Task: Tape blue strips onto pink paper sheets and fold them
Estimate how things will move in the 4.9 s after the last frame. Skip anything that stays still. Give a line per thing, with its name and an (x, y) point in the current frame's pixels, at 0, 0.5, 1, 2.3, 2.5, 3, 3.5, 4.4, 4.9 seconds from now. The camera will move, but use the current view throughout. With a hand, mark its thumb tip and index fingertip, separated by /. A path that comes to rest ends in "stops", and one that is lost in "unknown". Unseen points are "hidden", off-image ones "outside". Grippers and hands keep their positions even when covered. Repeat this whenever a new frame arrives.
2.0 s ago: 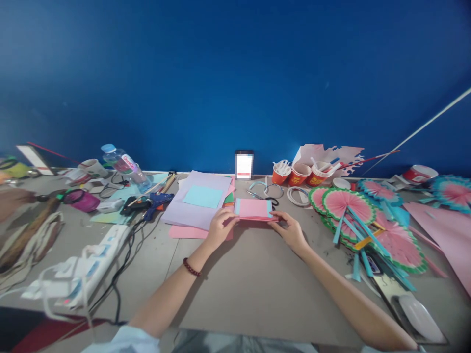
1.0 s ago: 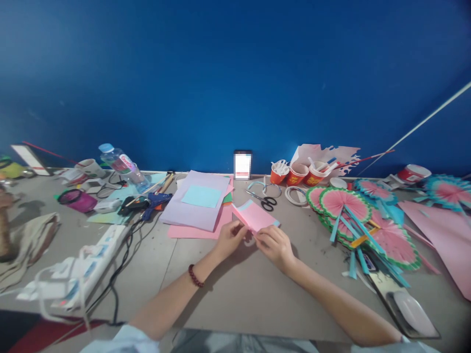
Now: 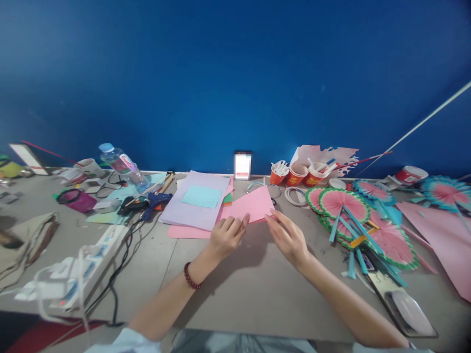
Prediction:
left hand: (241, 226)/(251, 217) (244, 225)/(246, 224) (244, 232)/(248, 233) (243, 225)/(244, 225) (244, 225)/(244, 225) (240, 226)/(243, 225) (241, 226)/(242, 227) stops
right hand: (274, 229)/(264, 219) (269, 223)/(263, 221) (273, 228)/(270, 232) (269, 221)/(267, 223) stops

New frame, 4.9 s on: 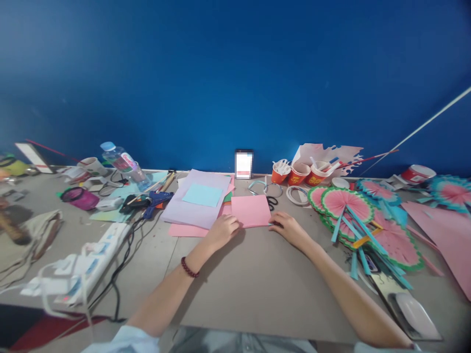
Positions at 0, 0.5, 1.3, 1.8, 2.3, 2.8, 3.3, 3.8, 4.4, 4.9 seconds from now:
pink paper sheet with blue edge strips: (251, 211) (250, 210) (260, 239) stops
left hand: (240, 227)/(242, 229) (238, 224)/(241, 226) (238, 214)/(240, 213) (238, 221)/(244, 222) (237, 220)/(242, 221) (239, 228)/(244, 228) (247, 236)/(249, 227) (250, 237)/(252, 221) stops
right hand: (269, 226)/(268, 225) (270, 222)/(266, 223) (281, 213)/(277, 212) (273, 219)/(270, 220) (274, 219)/(267, 220) (270, 224)/(266, 223) (264, 231)/(263, 220) (263, 231)/(260, 222) (259, 234)/(256, 219) (260, 234)/(257, 219)

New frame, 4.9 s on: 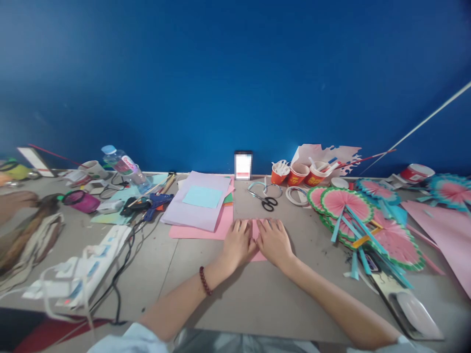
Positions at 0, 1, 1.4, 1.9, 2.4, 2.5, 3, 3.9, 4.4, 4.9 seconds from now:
pink paper sheet with blue edge strips: (256, 240) (257, 240) (256, 241) (249, 238) (251, 234) (251, 235) (252, 230) (249, 211) (248, 207) (249, 212)
left hand: (251, 238)/(253, 222) (239, 224)/(242, 222) (238, 223)/(240, 223) (237, 219)/(236, 216) (236, 217)/(235, 215) (236, 216)/(234, 215) (233, 214)/(232, 212) (241, 224)/(245, 226) (239, 223)/(246, 218) (238, 227)/(242, 228)
right hand: (260, 234)/(257, 220) (269, 224)/(262, 221) (271, 219)/(268, 219) (269, 220)/(267, 218) (271, 217)/(270, 218) (271, 217)/(270, 218) (276, 221)/(272, 220) (264, 236)/(255, 232) (273, 223)/(264, 212) (269, 224)/(265, 225)

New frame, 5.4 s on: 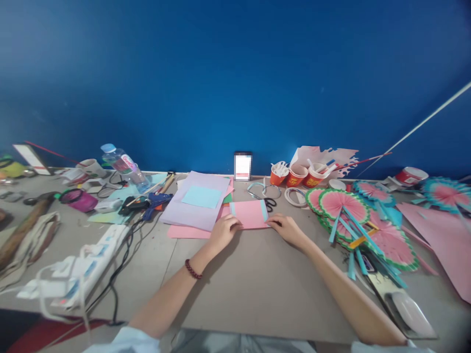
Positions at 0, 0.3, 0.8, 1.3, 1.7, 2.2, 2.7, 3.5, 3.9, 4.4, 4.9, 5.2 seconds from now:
left hand: (243, 225)/(242, 226) (243, 225)/(242, 227) (242, 226)/(243, 228) (239, 227)/(242, 229) (237, 227)/(240, 229) (238, 226)/(241, 228) (238, 234)/(239, 238) (246, 247)/(247, 239) (251, 247)/(249, 229) (249, 246)/(248, 229) (241, 232)/(245, 229) (242, 229)/(244, 229)
right hand: (269, 222)/(265, 225) (268, 221)/(267, 224) (269, 223)/(268, 226) (270, 224)/(268, 227) (270, 224)/(269, 227) (269, 224)/(268, 227) (269, 225)/(264, 226) (268, 242)/(260, 228) (258, 245)/(254, 228) (261, 243)/(257, 228) (263, 239)/(259, 228) (265, 230)/(263, 228)

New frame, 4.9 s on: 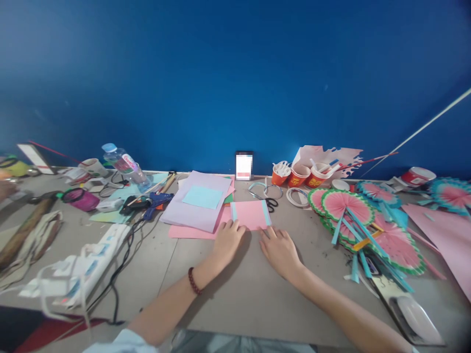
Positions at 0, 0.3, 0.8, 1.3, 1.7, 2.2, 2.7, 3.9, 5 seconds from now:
pink paper sheet with blue edge strips: (250, 215) (250, 216) (248, 216) (262, 224) (254, 236) (254, 238) (256, 239) (255, 238) (265, 213)
left hand: (241, 234)/(245, 230) (243, 230)/(244, 230) (247, 232)/(248, 228) (243, 225)/(246, 222) (239, 221)/(242, 219) (239, 221)/(241, 219) (240, 220)/(241, 220) (237, 218)/(239, 216) (243, 229)/(249, 229)
right hand: (264, 241)/(260, 230) (266, 231)/(264, 229) (262, 232)/(258, 233) (261, 235)/(253, 227) (273, 219)/(274, 207) (269, 219)/(269, 217) (270, 219)/(270, 219) (270, 220)/(270, 219) (269, 234)/(262, 225)

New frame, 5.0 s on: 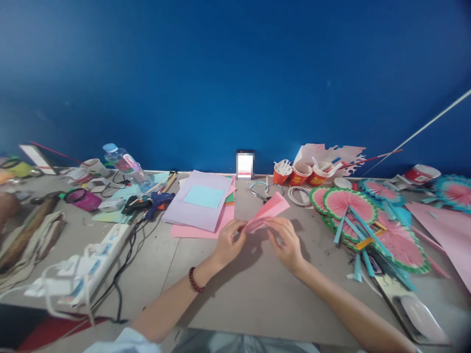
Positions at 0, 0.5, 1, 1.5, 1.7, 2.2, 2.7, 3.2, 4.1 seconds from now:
pink paper sheet with blue edge strips: (267, 212) (261, 225) (262, 237) (259, 245) (259, 241) (259, 239) (241, 211) (247, 206) (263, 219)
left hand: (246, 228)/(251, 228) (239, 226)/(246, 225) (246, 225)/(246, 230) (241, 225)/(244, 228) (241, 223)/(244, 226) (239, 223)/(242, 223) (258, 236)/(262, 227) (257, 236)/(253, 220) (242, 227)/(254, 222)
right hand: (271, 233)/(265, 224) (277, 222)/(276, 205) (277, 221)/(273, 222) (271, 225)/(267, 228) (271, 222)/(267, 225) (272, 223)/(268, 225) (268, 227)/(264, 225) (264, 238)/(251, 222) (284, 217)/(274, 210)

